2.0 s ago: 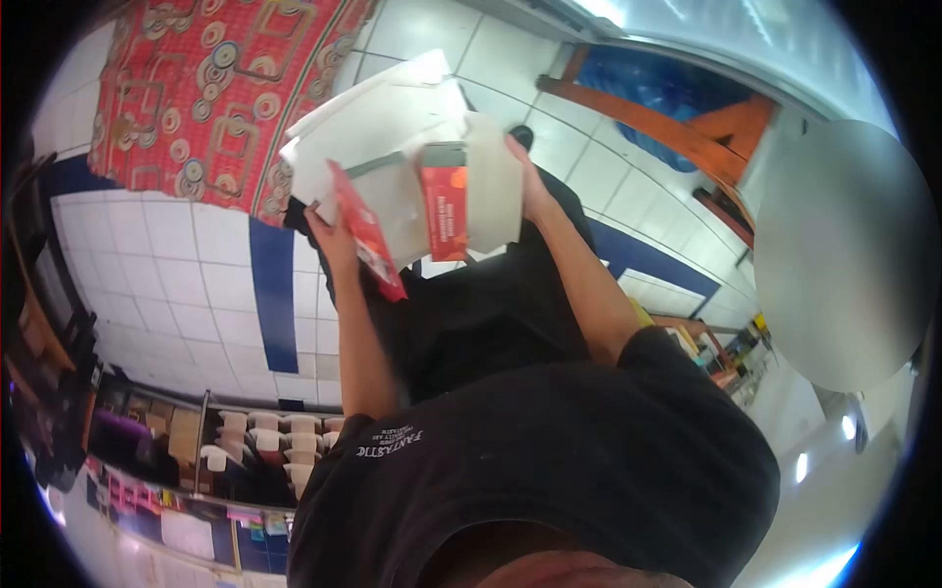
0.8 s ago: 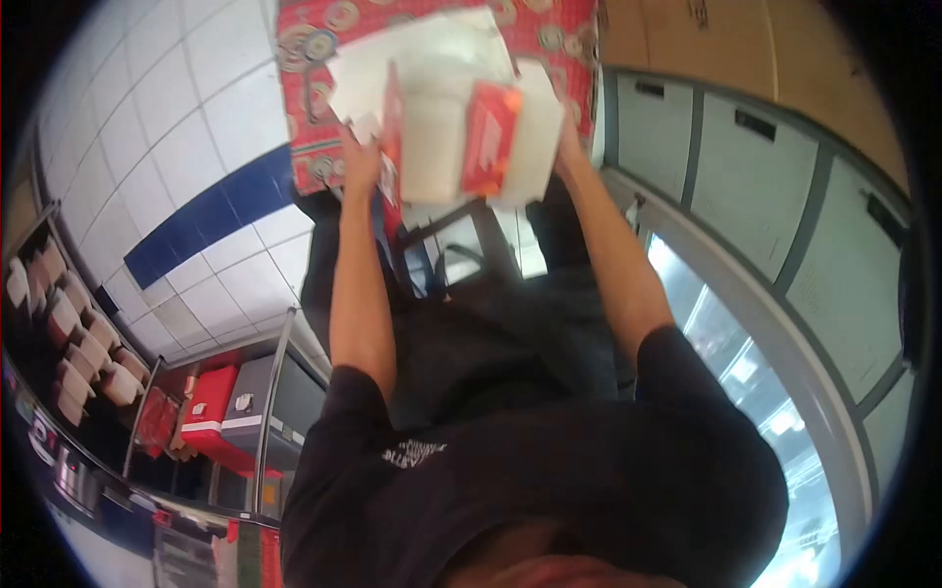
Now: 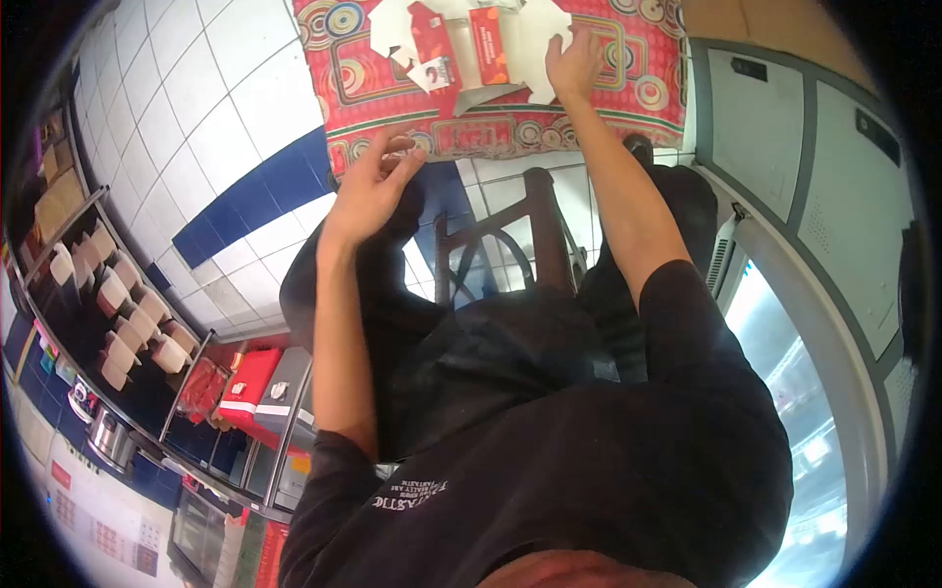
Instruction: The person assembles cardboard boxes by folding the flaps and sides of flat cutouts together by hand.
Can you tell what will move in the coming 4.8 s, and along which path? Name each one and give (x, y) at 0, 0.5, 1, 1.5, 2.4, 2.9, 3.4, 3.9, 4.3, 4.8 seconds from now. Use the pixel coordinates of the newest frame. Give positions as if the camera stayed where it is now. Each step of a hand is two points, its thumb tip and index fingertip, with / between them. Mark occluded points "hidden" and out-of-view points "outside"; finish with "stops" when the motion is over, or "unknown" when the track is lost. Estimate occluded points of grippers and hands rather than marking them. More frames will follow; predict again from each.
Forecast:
assembled red and white takeaway box: (515, 47) (575, 47) (620, 81) stops
assembled red and white takeaway box: (436, 51) (436, 51) (560, 22) (580, 26) stops
stack of flat white box cutouts: (478, 85) (478, 85) (478, 85) (461, 65) (257, 446) (289, 465) (253, 390) (297, 434) (310, 507) (327, 502)
red, green and white box cutout: hidden hidden (410, 64) (423, 59) (263, 472) (289, 464) (253, 386) (297, 438) (309, 505) (326, 501)
left hand: (424, 154)/(411, 128) (439, 139)/(426, 110) (440, 143)/(437, 113) (455, 147)/(450, 121) (269, 498)/(262, 481) (307, 507)/(309, 497) (270, 442)/(265, 434) (327, 487)/(320, 473) (348, 534)/(338, 527) (364, 535)/(349, 521)
right hand: (544, 35)/(578, 28) (512, 26)/(539, 11) (543, 39)/(546, 34) (521, 47)/(530, 44) (273, 438)/(262, 415) (339, 438)/(319, 428) (512, 329)/(545, 319) (498, 325)/(502, 294) (379, 429)/(351, 418) (369, 411)/(343, 379)

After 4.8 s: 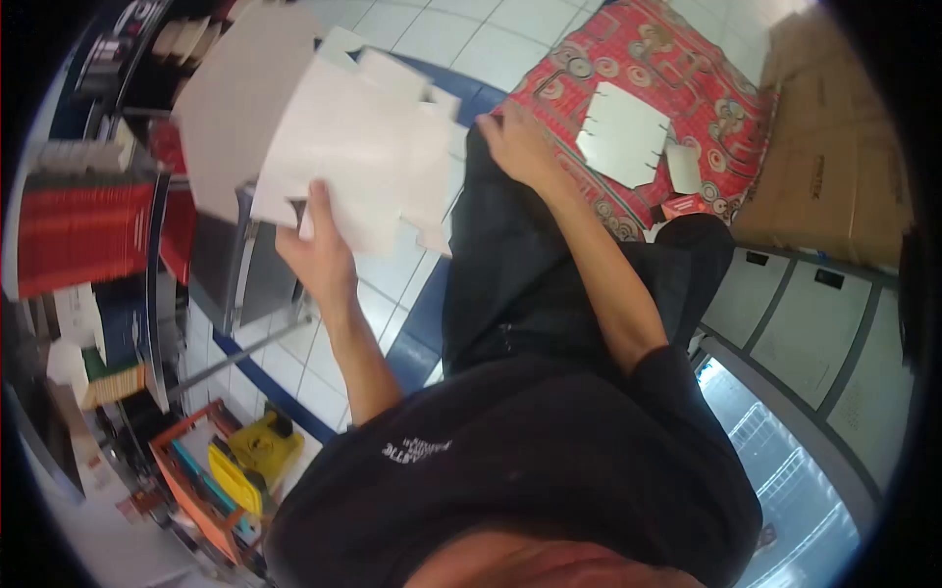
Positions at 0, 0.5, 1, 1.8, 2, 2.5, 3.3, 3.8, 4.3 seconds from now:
stack of flat white box cutouts: (316, 140) (453, 143) (528, 189) (513, 218) (513, 227) (520, 256) (534, 205) stops
red, green and white box cutout: (316, 140) (449, 143) (538, 187) (528, 217) (523, 224) (542, 248) (561, 257) (557, 223) (671, 205)
left hand: (320, 179)/(307, 172) (424, 168)/(417, 160) (481, 189)/(467, 186) (468, 235)/(446, 214) (462, 243)/(400, 192) (499, 337)/(493, 326) (580, 264)/(577, 253) (575, 297)/(571, 216) (591, 272)/(605, 240)
right hand: (466, 139)/(480, 109) (599, 202)/(635, 158) (525, 288)/(519, 263) (554, 308)/(546, 273) (554, 297)/(547, 290) (561, 286)/(561, 278) (593, 251)/(601, 207) (588, 243)/(590, 239) (670, 241)/(669, 236)

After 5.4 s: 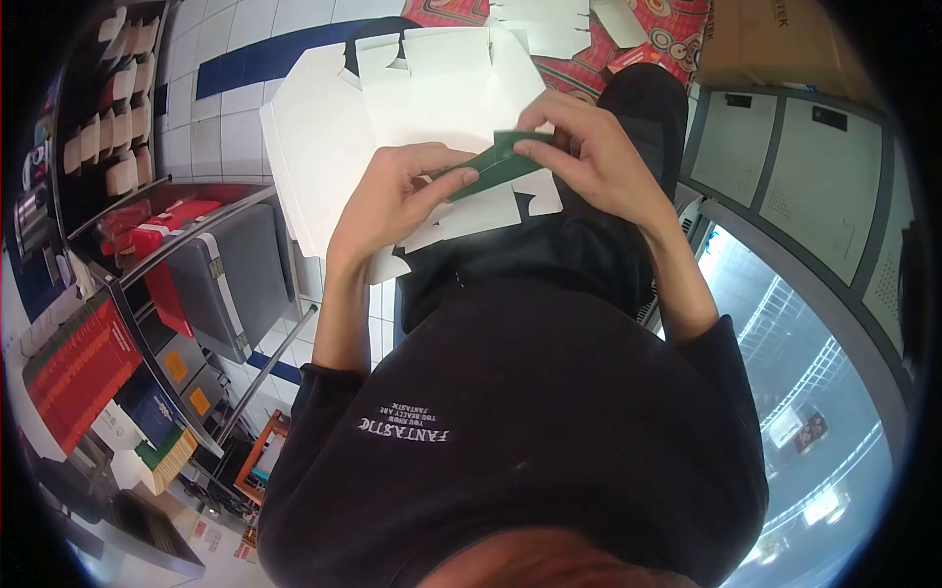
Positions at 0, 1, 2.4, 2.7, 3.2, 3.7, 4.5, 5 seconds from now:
red, green and white box cutout: (456, 110) (433, 112) (399, 127) (398, 132) (430, 127) (392, 137) (419, 129) (435, 104)
left hand: (468, 176)/(474, 168) (473, 177)/(466, 160) (463, 130)/(435, 112) (467, 156)/(440, 118) (517, 204)/(525, 176) (444, 112)/(422, 85) (490, 129)/(466, 89) (495, 172)/(499, 143)
right hand: (522, 153)/(523, 143) (498, 151)/(492, 116) (478, 172)/(471, 145) (470, 168)/(477, 122) (507, 190)/(547, 54) (532, 168)/(521, 98) (527, 151)/(526, 131) (557, 128)/(534, 92)

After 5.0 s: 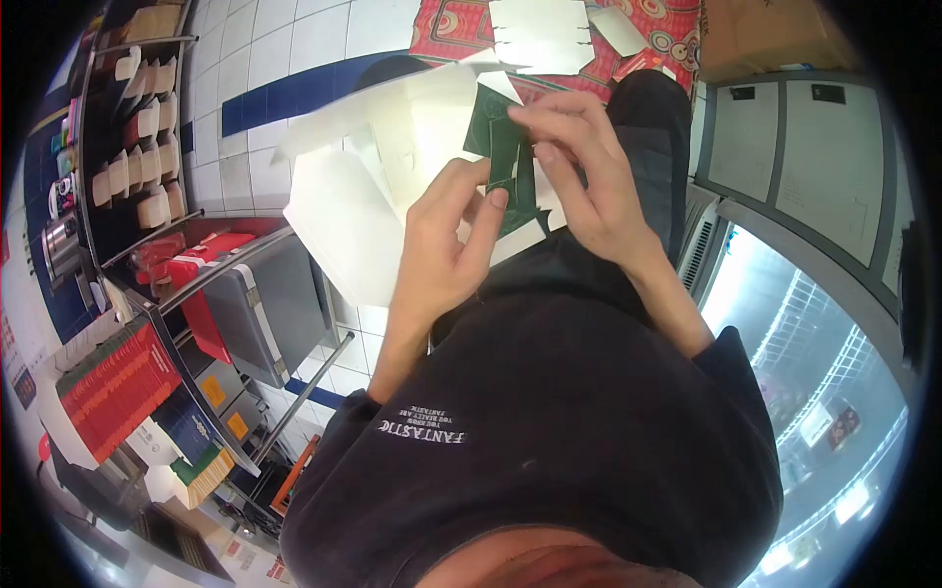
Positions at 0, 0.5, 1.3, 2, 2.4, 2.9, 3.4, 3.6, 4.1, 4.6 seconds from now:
red, green and white box cutout: (434, 140) (480, 121) (461, 136) (449, 158) (460, 137) (464, 146) (464, 163) (470, 146) (451, 160) outside
left hand: (496, 195)/(498, 169) (456, 196)/(463, 179) (485, 197)/(481, 179) (481, 206)/(480, 193) (468, 200)/(465, 167) (466, 200)/(460, 169) (472, 200)/(448, 165) (473, 205)/(448, 164) (425, 166)/(351, 131) (498, 230)/(488, 178)
right hand: (547, 149)/(518, 119) (562, 127)/(550, 114) (518, 173)/(509, 148) (504, 209)/(496, 170) (525, 196)/(504, 157) (509, 172)/(508, 142) (507, 207)/(484, 162) (515, 187)/(492, 151) (509, 208)/(491, 140) (641, 47)/(666, 20)

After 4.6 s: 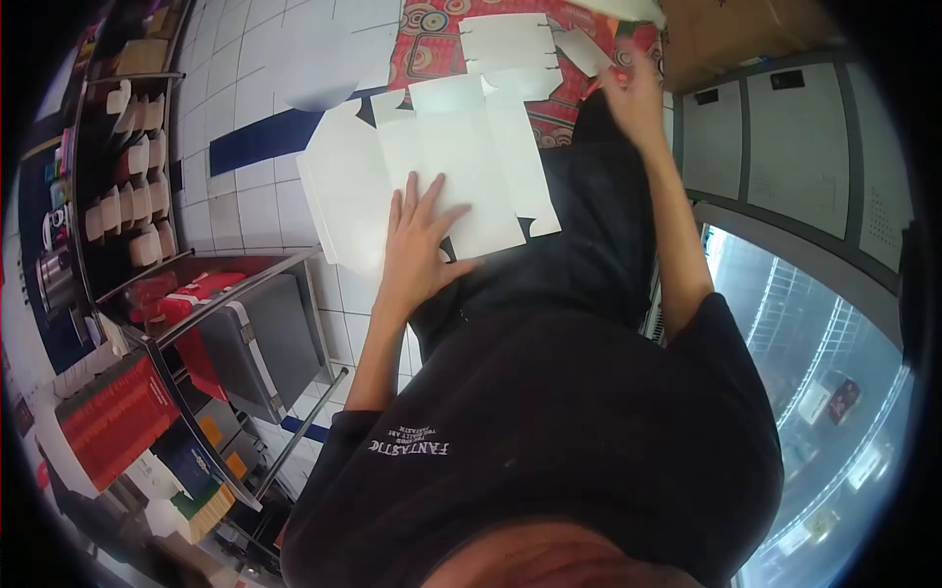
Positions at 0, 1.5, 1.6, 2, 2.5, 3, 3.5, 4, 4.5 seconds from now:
red, green and white box cutout: (618, 12) (536, 95) stops
red, green and white box cutout: (427, 173) (391, 200) (367, 194) (359, 201) (360, 206) (363, 199) (365, 197) (389, 212) (421, 202)
left hand: (476, 250)/(464, 203) (417, 227)/(424, 217) (416, 227)/(422, 217) (415, 229)/(422, 213) (426, 246)/(425, 226) (424, 236)/(423, 225) (427, 243)/(433, 224) (409, 175)/(400, 165) (431, 156)/(425, 141)
right hand: (597, 65)/(619, 36) (471, 184)/(472, 170) (464, 210)/(459, 199) (451, 223)/(446, 212) (455, 231)/(451, 221) (459, 235)/(457, 218) (458, 231)/(452, 217) (451, 209)/(446, 176) (494, 187)/(459, 194)

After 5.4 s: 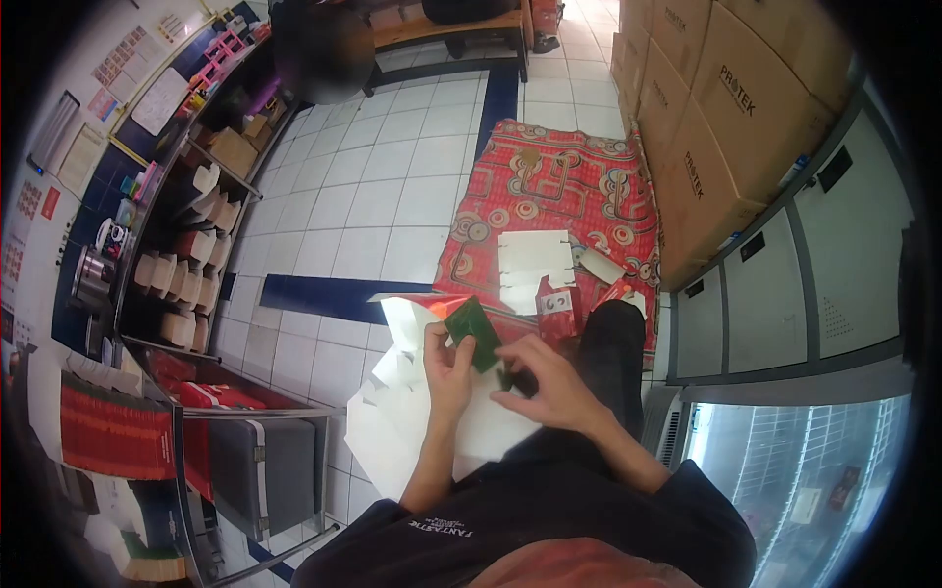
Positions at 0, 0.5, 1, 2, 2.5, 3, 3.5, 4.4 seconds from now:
red, green and white box cutout: (459, 360) (494, 366) (461, 339) (454, 299) (458, 330) (467, 311) (463, 301) (473, 290)
left hand: (469, 334)/(456, 319) (506, 339)/(505, 328) (501, 340)/(490, 319) (521, 353)/(516, 328) (291, 569)/outside unknown
right hand: (503, 393)/(504, 358) (547, 376)/(545, 353) (538, 351)/(543, 335) (506, 348)/(527, 298) (499, 363)/(521, 322) (506, 357)/(526, 311) (502, 355)/(524, 313) (525, 356)/(553, 304)

